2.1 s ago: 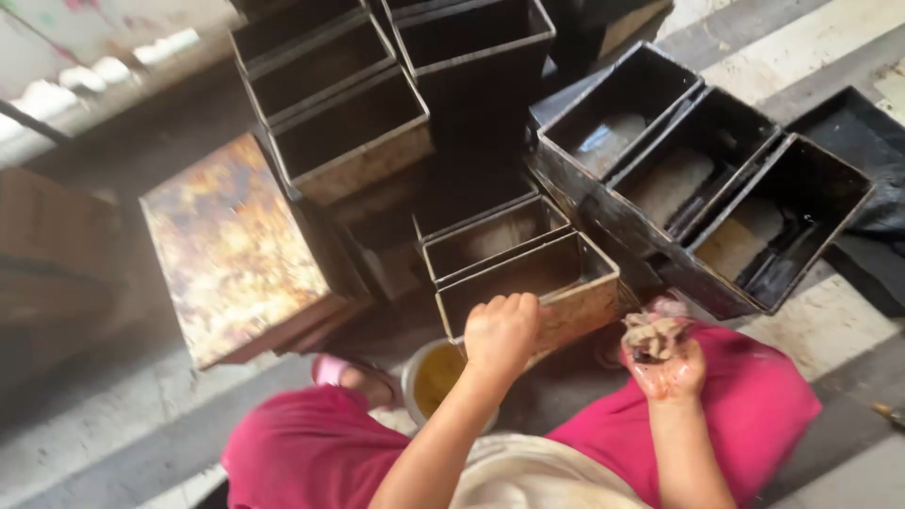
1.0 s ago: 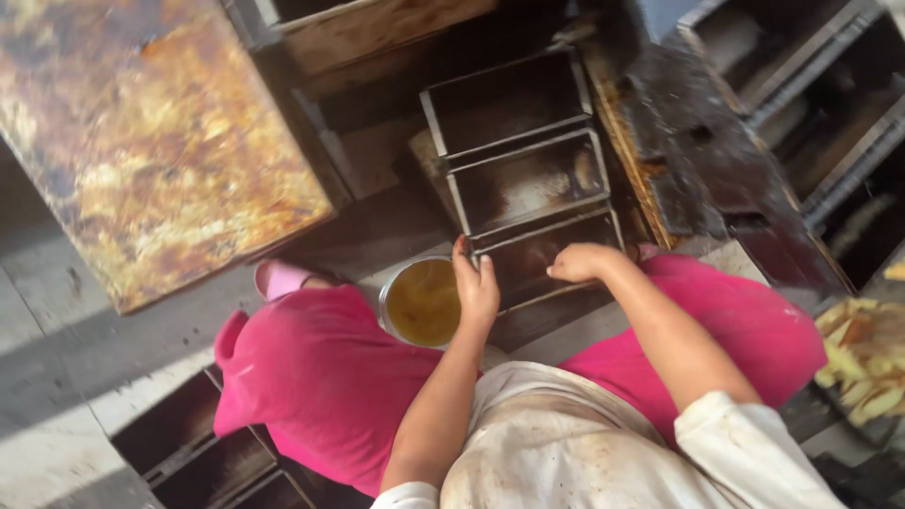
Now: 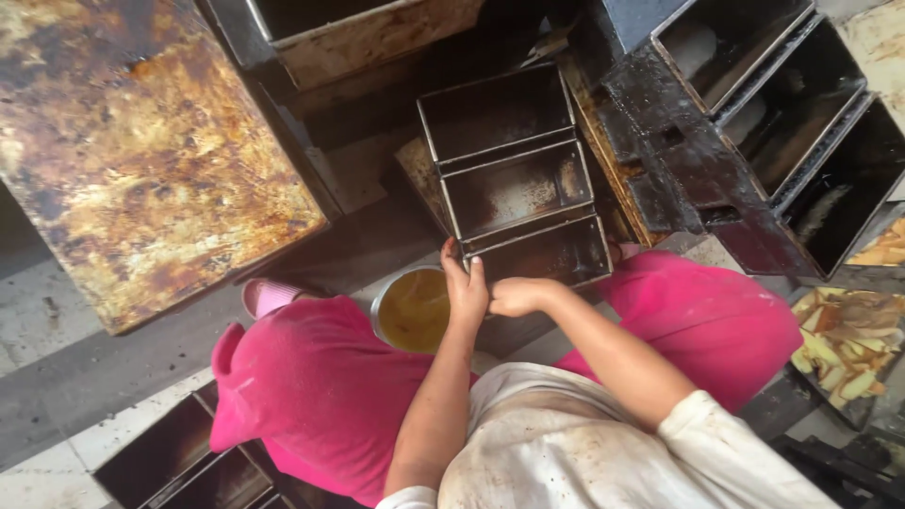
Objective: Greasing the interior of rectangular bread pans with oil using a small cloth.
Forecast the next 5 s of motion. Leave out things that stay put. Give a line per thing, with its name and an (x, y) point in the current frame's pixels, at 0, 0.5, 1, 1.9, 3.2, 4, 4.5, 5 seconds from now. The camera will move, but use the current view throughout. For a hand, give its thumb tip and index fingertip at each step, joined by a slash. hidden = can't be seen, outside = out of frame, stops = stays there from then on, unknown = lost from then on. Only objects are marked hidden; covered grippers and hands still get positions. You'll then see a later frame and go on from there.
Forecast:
three-compartment metal bread pan: (515, 189) (501, 202) (504, 235) (507, 246) (511, 243) (504, 241) stops
small oily cloth: (554, 275) (565, 266) (557, 213) (552, 215) hidden hidden hidden (573, 247)
left hand: (475, 259)/(450, 238) (482, 272)/(444, 255) (520, 345)/(505, 316) (415, 244)/(399, 217) (414, 244)/(404, 213) (408, 243)/(399, 212) stops
right hand: (488, 310)/(489, 312) (575, 261)/(560, 249) (538, 213)/(560, 197) (557, 196)/(546, 192) (545, 298)/(542, 302) (557, 308)/(554, 307) (527, 307)/(531, 306) (581, 236)/(578, 237)

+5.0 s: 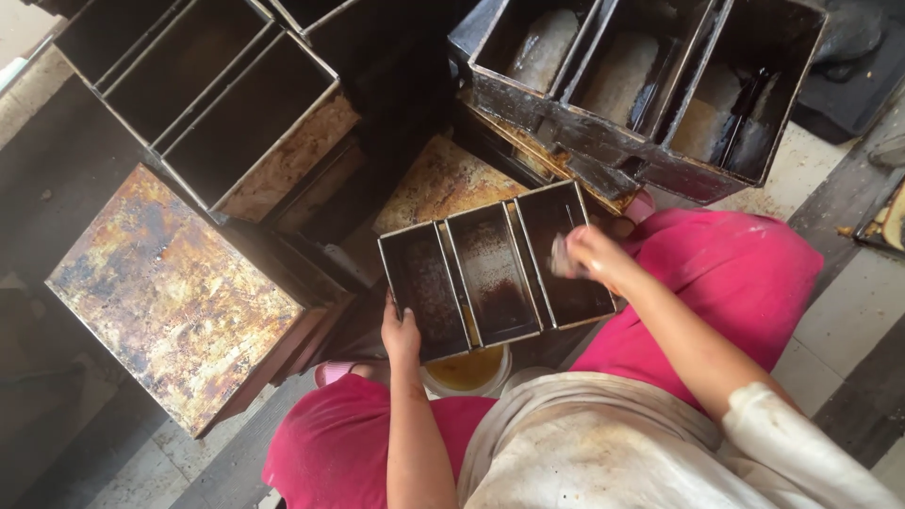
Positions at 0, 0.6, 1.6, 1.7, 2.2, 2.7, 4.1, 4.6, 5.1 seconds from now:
three-compartment metal bread pan: (496, 274) (495, 276) (496, 273) (499, 275) (508, 270) (513, 268) (509, 266) (503, 260) (510, 256)
small oily cloth: (564, 257) (539, 207) (545, 200) (550, 191) (488, 223) hidden (472, 227) (484, 254) (497, 283)
right hand: (566, 245)/(566, 245) (528, 212)/(530, 209) (549, 200)/(570, 183) (548, 200)/(572, 178) (490, 231)/(500, 207) (484, 232)/(490, 221) (468, 232)/(469, 220) (494, 298)/(498, 302) (443, 210)/(466, 228)

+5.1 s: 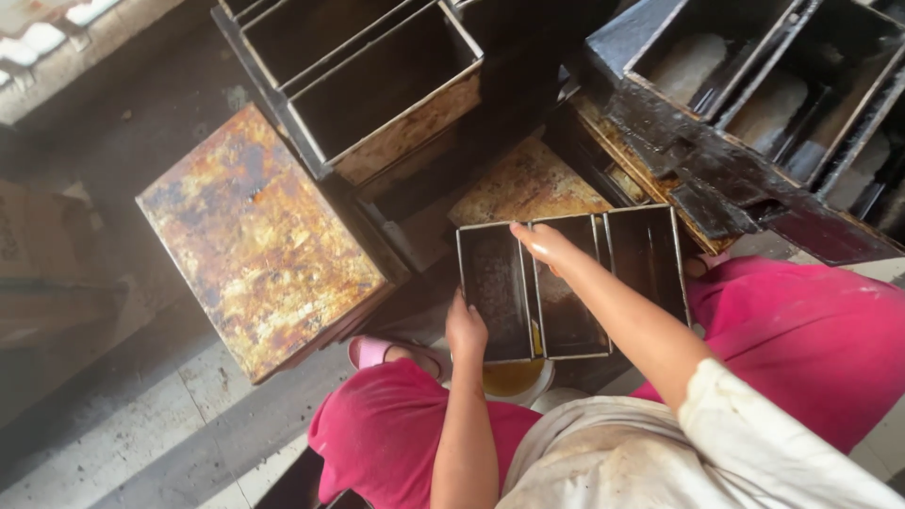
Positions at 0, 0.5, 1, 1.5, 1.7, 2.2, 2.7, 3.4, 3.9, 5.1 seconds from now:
small oily cloth: (550, 308) (560, 343) hidden hidden hidden (589, 343) hidden hidden hidden hidden
right hand: (512, 225)/(525, 246) (552, 347)/(560, 349) (576, 338)/(567, 329) (597, 335)/(593, 335) (599, 338)/(599, 338) (617, 341)/(613, 344) (589, 255)/(598, 250) (594, 274)/(592, 267) (559, 291)/(584, 295) (557, 309)/(557, 310)

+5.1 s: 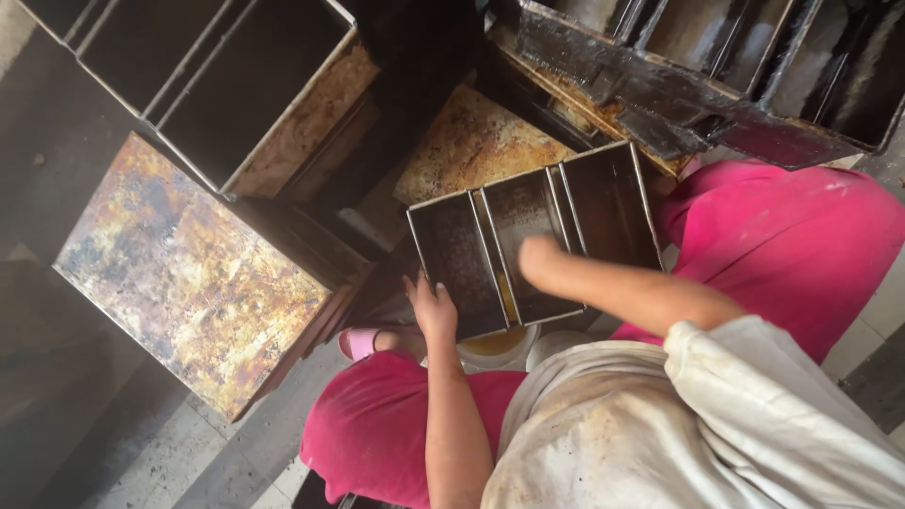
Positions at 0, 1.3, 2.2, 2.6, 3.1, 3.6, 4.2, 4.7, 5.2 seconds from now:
three-compartment metal bread pan: (532, 243) (534, 242) (530, 239) (498, 208) (509, 184) (508, 187) (479, 185) stops
small oily cloth: hidden hidden hidden (595, 218) (489, 224) (494, 259) (501, 303) (524, 300) hidden
left hand: (438, 284)/(420, 263) (440, 281)/(419, 265) (438, 282)/(418, 261) (429, 277)/(409, 261) (448, 261)/(427, 252) (444, 261)/(426, 253) (409, 267)/(373, 269) (379, 260)/(344, 230) (368, 247)/(353, 222)
right hand: (530, 254)/(532, 254) (601, 258)/(601, 257) (589, 256)/(586, 254) (604, 220)/(594, 205) (495, 214)/(491, 209) (479, 217)/(468, 203) (505, 298)/(498, 299) (523, 303)/(517, 299) (430, 285)/(423, 256)

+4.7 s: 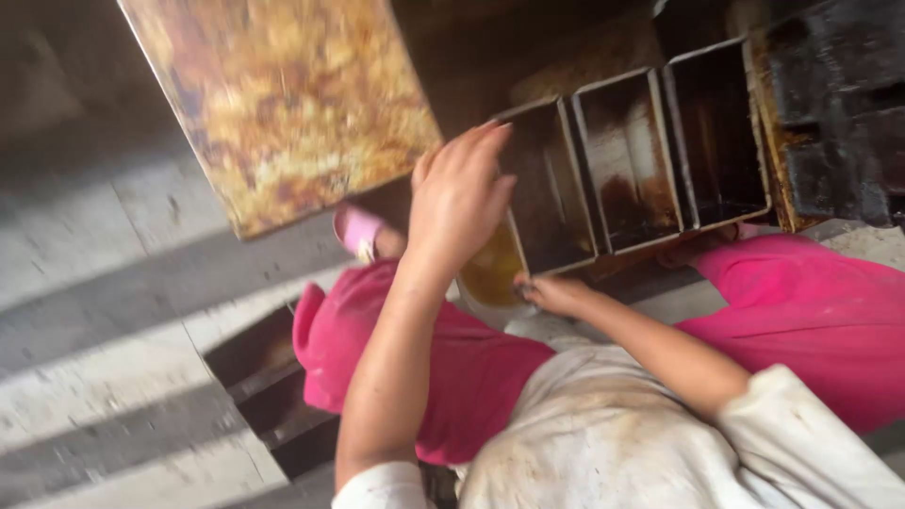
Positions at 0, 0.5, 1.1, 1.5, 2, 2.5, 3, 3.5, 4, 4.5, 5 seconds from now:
small oily cloth: (525, 291) hidden hidden hidden (538, 284) (544, 284) (539, 287) (542, 292) (545, 297) (532, 285) (527, 286)
left hand: (506, 182)/(500, 126) (509, 162)/(516, 125) (547, 155)/(560, 122) (551, 157)/(569, 126) (538, 157)/(552, 128) (537, 156)/(549, 127) (539, 160)/(551, 131) (536, 159)/(550, 130) (535, 161)/(546, 132) (538, 167)/(549, 139) (539, 180)/(546, 154)
right hand: (524, 294)/(516, 286) (478, 231)/(482, 199) (510, 269)/(512, 243) (520, 280)/(524, 265) (537, 286)/(530, 281) (547, 283)/(536, 280) (534, 276)/(534, 281) (534, 290)/(536, 288) (536, 285)/(533, 281) (529, 286)/(522, 285) (530, 303)/(521, 281)

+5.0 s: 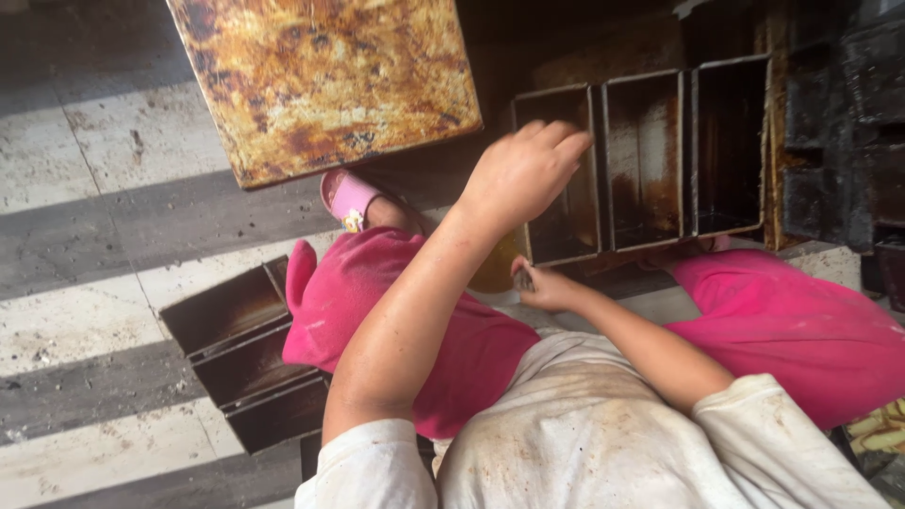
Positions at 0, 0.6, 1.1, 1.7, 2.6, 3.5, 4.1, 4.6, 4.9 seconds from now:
small oily cloth: (522, 279) (564, 254) (563, 241) (579, 234) (597, 226) (609, 190) (608, 184) (585, 192) (577, 186)
left hand: (571, 166)/(583, 139) (513, 192)/(498, 180) (533, 169)/(525, 157) (616, 270)/(642, 244) (610, 264)/(611, 250) (629, 334)/(628, 308) (656, 422)/(671, 336) (624, 307)/(629, 303) (487, 206)/(467, 182)
right hand: (522, 296)/(515, 273) (576, 267)/(559, 249) (570, 273)/(560, 264) (571, 269)/(570, 248) (586, 234)/(581, 215) (612, 201)/(606, 180) (612, 195)/(608, 172) (594, 201)/(585, 177) (587, 194)/(576, 174)

